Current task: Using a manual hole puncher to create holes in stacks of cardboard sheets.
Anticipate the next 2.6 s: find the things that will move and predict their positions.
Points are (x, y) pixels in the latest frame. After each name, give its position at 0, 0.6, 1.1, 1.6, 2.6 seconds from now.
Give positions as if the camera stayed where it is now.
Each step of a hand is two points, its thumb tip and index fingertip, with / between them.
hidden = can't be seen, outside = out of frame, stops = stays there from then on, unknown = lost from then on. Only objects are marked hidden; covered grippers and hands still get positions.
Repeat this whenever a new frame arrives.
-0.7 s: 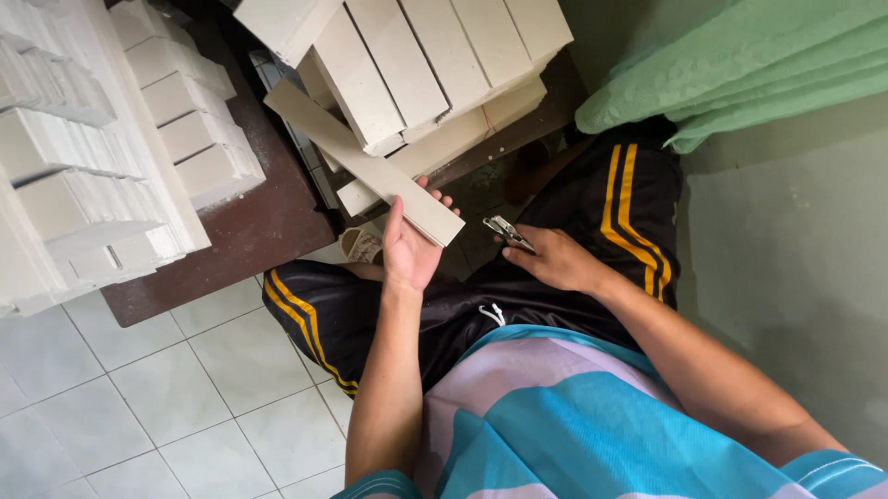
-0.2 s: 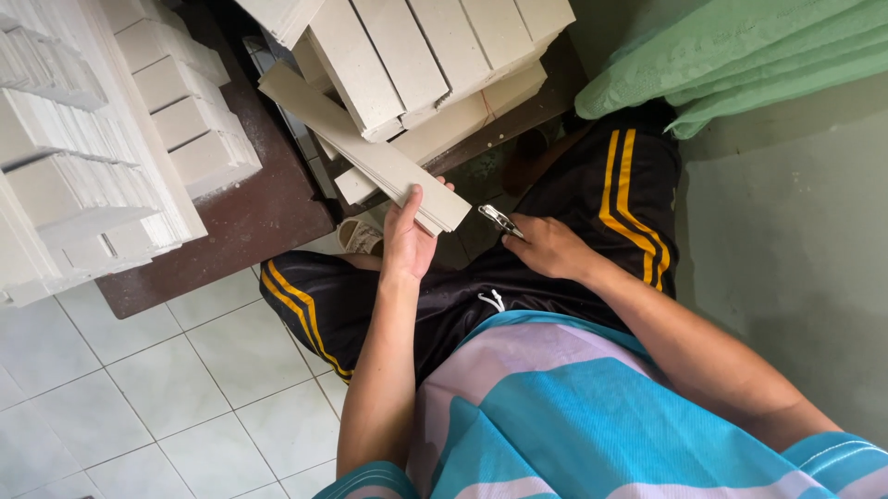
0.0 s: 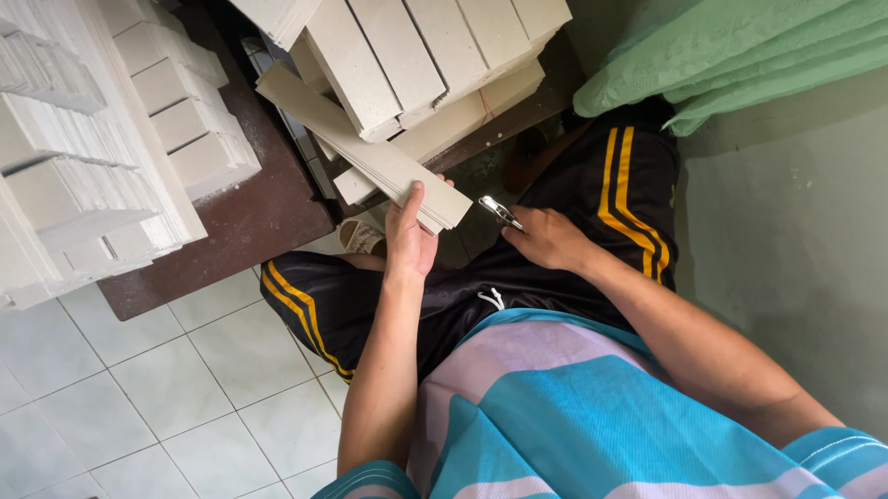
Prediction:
metal hole puncher: (502, 213) (493, 210) (477, 211) (476, 207) (495, 211)
right hand: (504, 230)/(518, 237) (491, 224)/(506, 232) (477, 228)/(484, 231) (482, 226)/(482, 225) (501, 226)/(513, 232)

